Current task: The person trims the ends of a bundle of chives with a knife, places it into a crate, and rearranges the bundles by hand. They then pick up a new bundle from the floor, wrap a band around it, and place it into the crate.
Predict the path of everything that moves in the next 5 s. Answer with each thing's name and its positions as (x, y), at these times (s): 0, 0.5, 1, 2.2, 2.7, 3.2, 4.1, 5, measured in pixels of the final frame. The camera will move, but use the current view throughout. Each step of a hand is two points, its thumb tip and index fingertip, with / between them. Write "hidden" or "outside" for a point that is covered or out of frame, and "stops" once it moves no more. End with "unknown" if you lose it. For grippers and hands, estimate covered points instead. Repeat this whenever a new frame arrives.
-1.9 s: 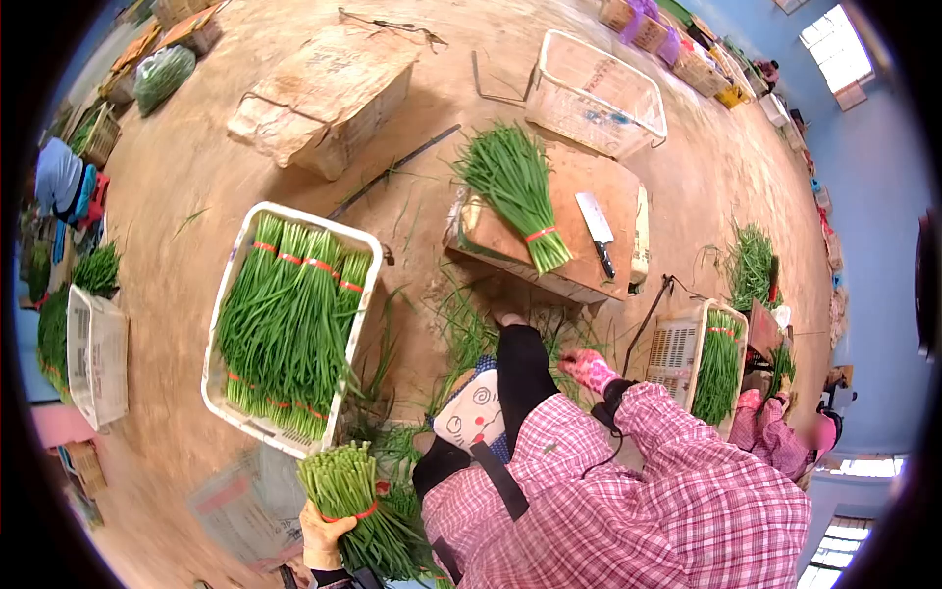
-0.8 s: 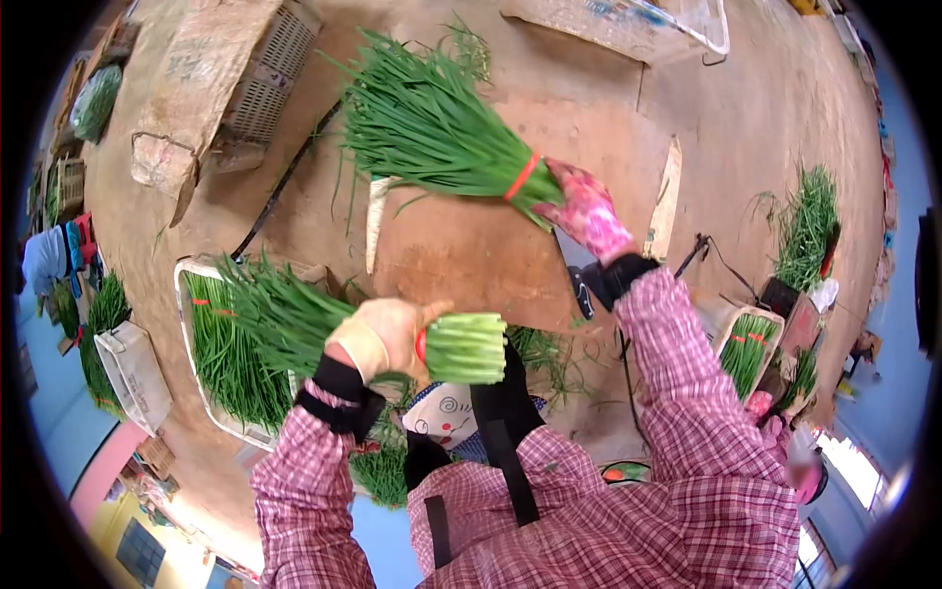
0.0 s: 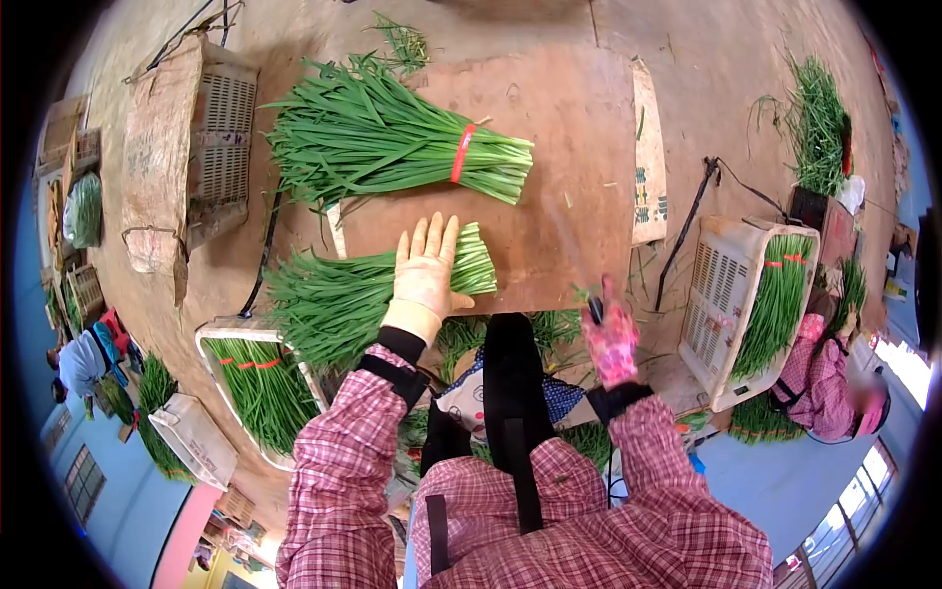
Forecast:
banded chive bundle: (375, 287) (372, 290) (378, 286) (400, 281) (385, 275) (375, 279) (356, 295) (253, 449)
cleaver with black handle: (574, 258) (498, 282) (498, 278) (478, 249) (495, 272) (508, 273) (550, 240) (550, 240)
left hand: (464, 302)/(454, 217) (458, 288)/(454, 229) (466, 289)/(463, 230) (465, 289)/(465, 227) (462, 289)/(460, 231) (464, 289)/(457, 230) (409, 330)/(439, 322) (276, 480)/(278, 460)
right hand: (587, 317)/(611, 275) (509, 339)/(521, 325) (507, 332)/(517, 331) (492, 308)/(492, 309) (505, 311)/(512, 316) (518, 314)/(524, 318) (451, 327)/(435, 263) (305, 474)/(293, 440)

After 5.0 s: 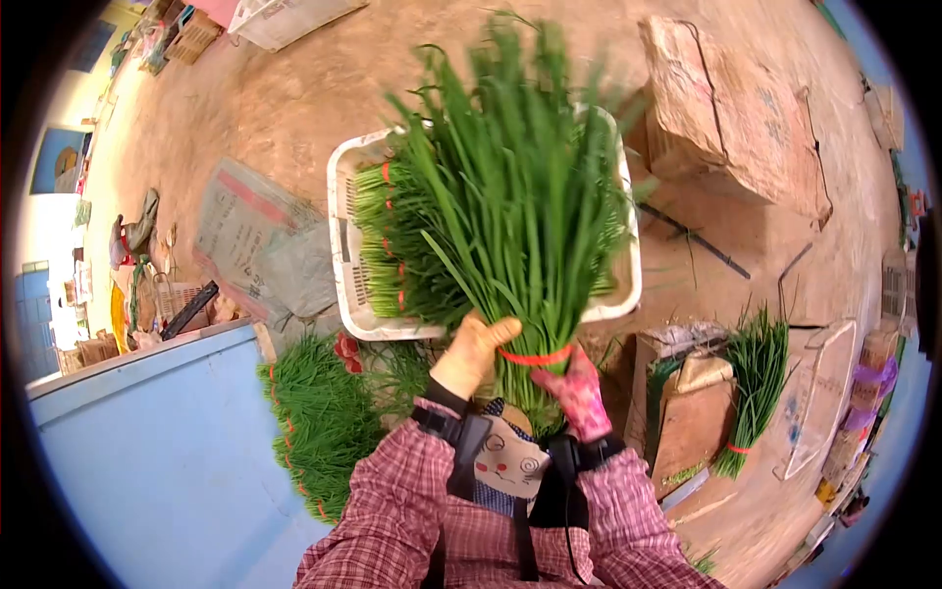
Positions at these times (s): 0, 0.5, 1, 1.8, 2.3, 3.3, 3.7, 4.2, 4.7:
banded chive bundle: (523, 236) (438, 218) (410, 247) (392, 311) (473, 288) (495, 280) (504, 289) (503, 290) (511, 280)
left hand: (517, 322)/(521, 302) (441, 269)/(456, 277) (424, 310)/(446, 302) (455, 368)/(471, 333) (521, 329)/(529, 319) (555, 325)/(552, 262) (563, 333)/(552, 275) (564, 332)/(551, 279) (546, 243)/(561, 255)
right hand: (528, 375)/(558, 335) (474, 308)/(492, 303) (463, 324)/(481, 303) (499, 366)/(477, 309) (564, 303)/(541, 264) (578, 310)/(562, 261) (575, 244)/(571, 205) (574, 248)/(569, 212) (579, 239)/(568, 213)

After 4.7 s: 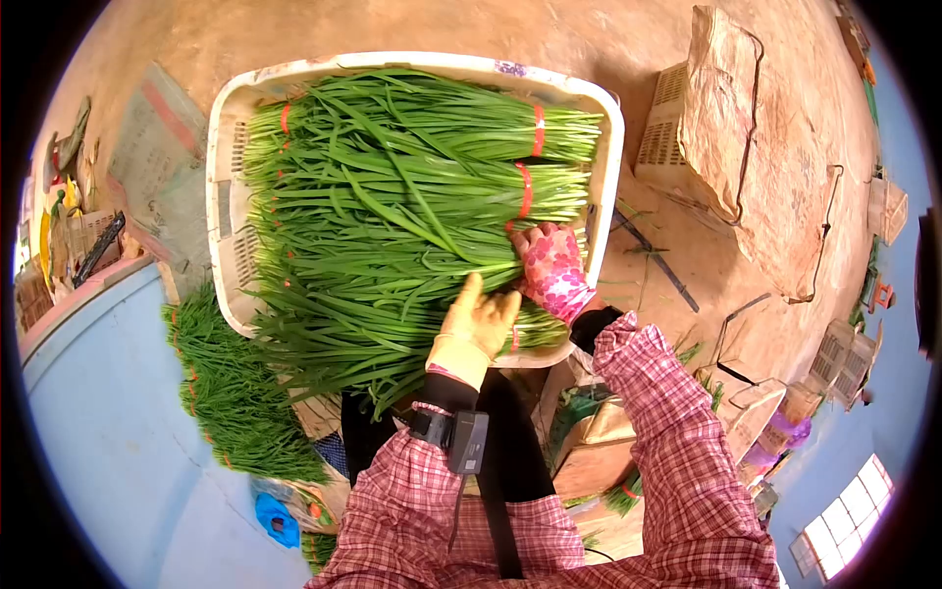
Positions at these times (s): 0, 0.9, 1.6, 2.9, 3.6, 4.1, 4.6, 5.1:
banded chive bundle: (442, 247) (446, 244) (446, 244) (442, 249) (443, 273) (443, 277) (437, 261) (437, 261)
banded chive bundle: (449, 184) (449, 184) (449, 184) (449, 184) (449, 184) (450, 189) (451, 203) (439, 210)
left hand: (472, 272)/(490, 281) (452, 365)/(483, 302) (433, 343)/(451, 284) (478, 282)/(494, 222) (465, 304)/(476, 236) (468, 302)/(467, 245) (490, 239)/(502, 173) (473, 228)/(501, 192)
right hand: (520, 272)/(515, 235) (510, 346)/(497, 286) (519, 344)/(511, 302) (534, 266)/(524, 238) (523, 294)/(514, 243) (536, 215)/(534, 162) (535, 232)/(529, 193) (565, 354)/(613, 308)

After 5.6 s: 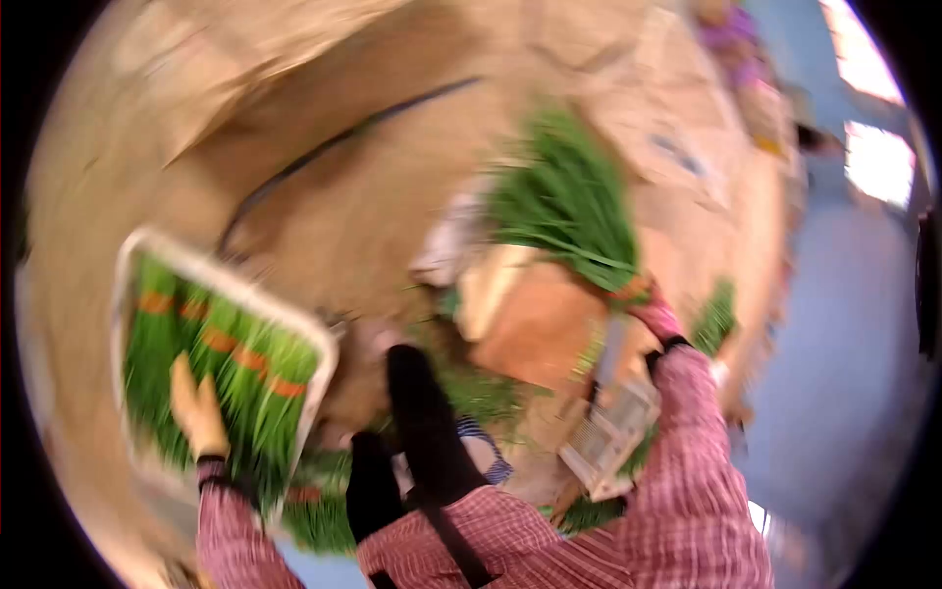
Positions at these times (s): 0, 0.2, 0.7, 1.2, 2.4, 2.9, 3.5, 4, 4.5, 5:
banded chive bundle: (150, 339) (150, 339) (150, 339) (150, 339) (150, 339) (156, 360) (176, 369) (174, 350) (181, 367) (366, 304)
left hand: (204, 379)/(183, 354) (216, 398)/(181, 379) (291, 438)/(244, 404) (285, 438)/(262, 411) (251, 455)/(238, 431) (149, 365)/(113, 350) (177, 378)/(144, 353) (173, 427)/(144, 413) (164, 408)/(182, 361) (373, 369)/(383, 357)
right hand: (626, 309)/(649, 278) (635, 293)/(651, 264) (308, 428)/(258, 410) (296, 413)/(257, 411) (179, 370)/(139, 359) (151, 329)/(133, 328) (164, 361)/(150, 333) (191, 337)/(154, 319) (220, 405)/(172, 349) (485, 413)/(499, 334)

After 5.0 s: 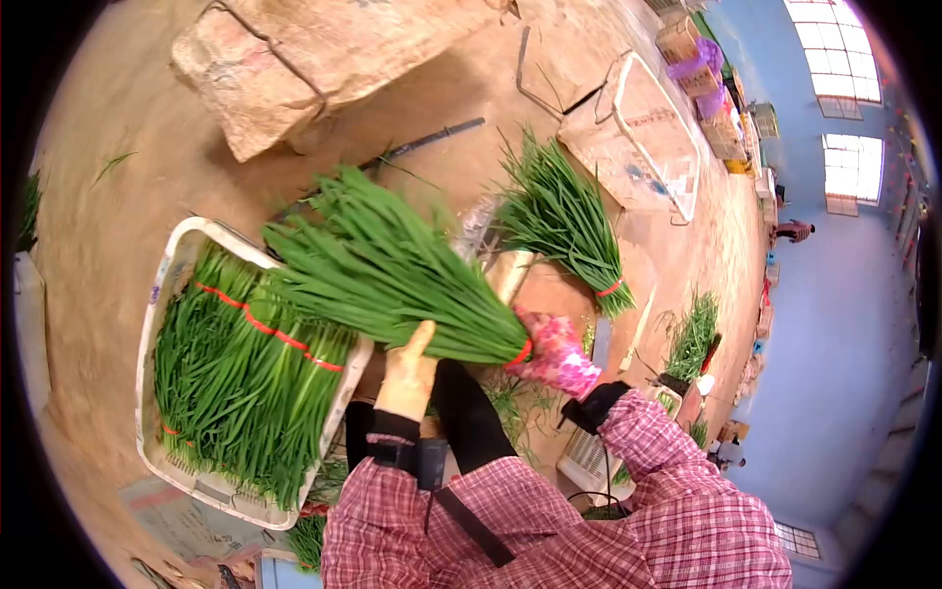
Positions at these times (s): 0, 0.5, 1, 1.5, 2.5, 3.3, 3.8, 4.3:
banded chive bundle: (412, 287) (557, 247) (535, 234) stops
left hand: (419, 336)/(422, 332) (502, 288)/(489, 273) (234, 366)/(195, 355) (251, 391)/(214, 381) (264, 423)/(236, 396) (273, 438)/(234, 422) (290, 502)/(258, 493) (390, 555)/(374, 557)
right hand: (510, 369)/(519, 304) (592, 316)/(609, 278) (379, 345)/(358, 323) (266, 346)/(244, 316) (436, 391)/(427, 373) (211, 373)/(205, 373) (210, 379)/(203, 372) (327, 449)/(318, 444)

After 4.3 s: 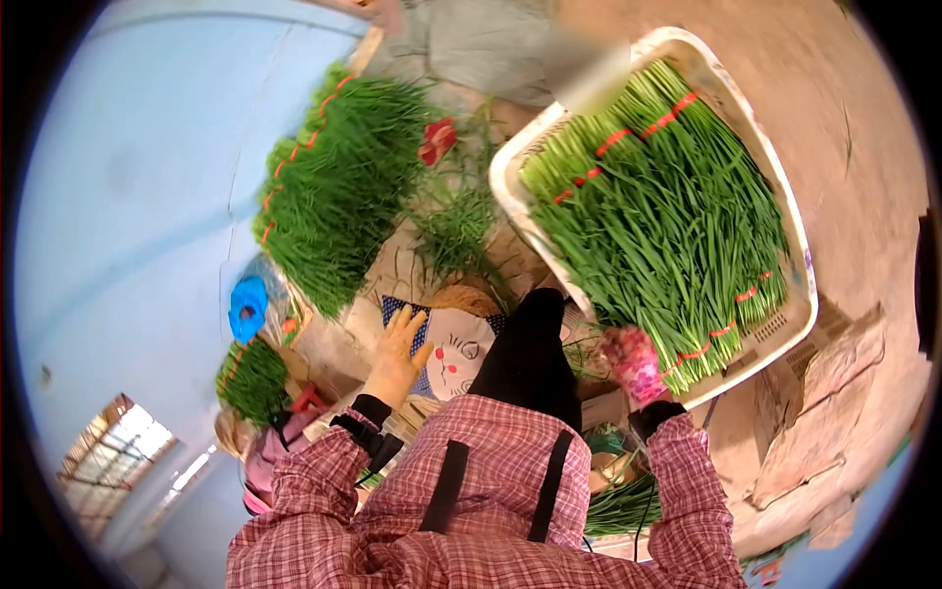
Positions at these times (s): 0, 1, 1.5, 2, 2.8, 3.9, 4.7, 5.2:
banded chive bundle: hidden (338, 160) (338, 160) (338, 160) (335, 161) (287, 223) (315, 211) (339, 195)
left hand: (428, 347)/(421, 315) (350, 401)/(348, 386) (296, 234)/(295, 223) (295, 221)/(296, 211) (258, 226)/(247, 218) (277, 265)/(280, 252) (293, 273)/(297, 246) (300, 255)/(323, 233)
right hand: (604, 346)/(608, 332) (554, 299)/(562, 295) (374, 223)/(380, 219) (302, 169)/(301, 163) (284, 155)/(286, 151) (284, 268)/(270, 246) (319, 261)/(321, 224) (334, 246)/(330, 226)

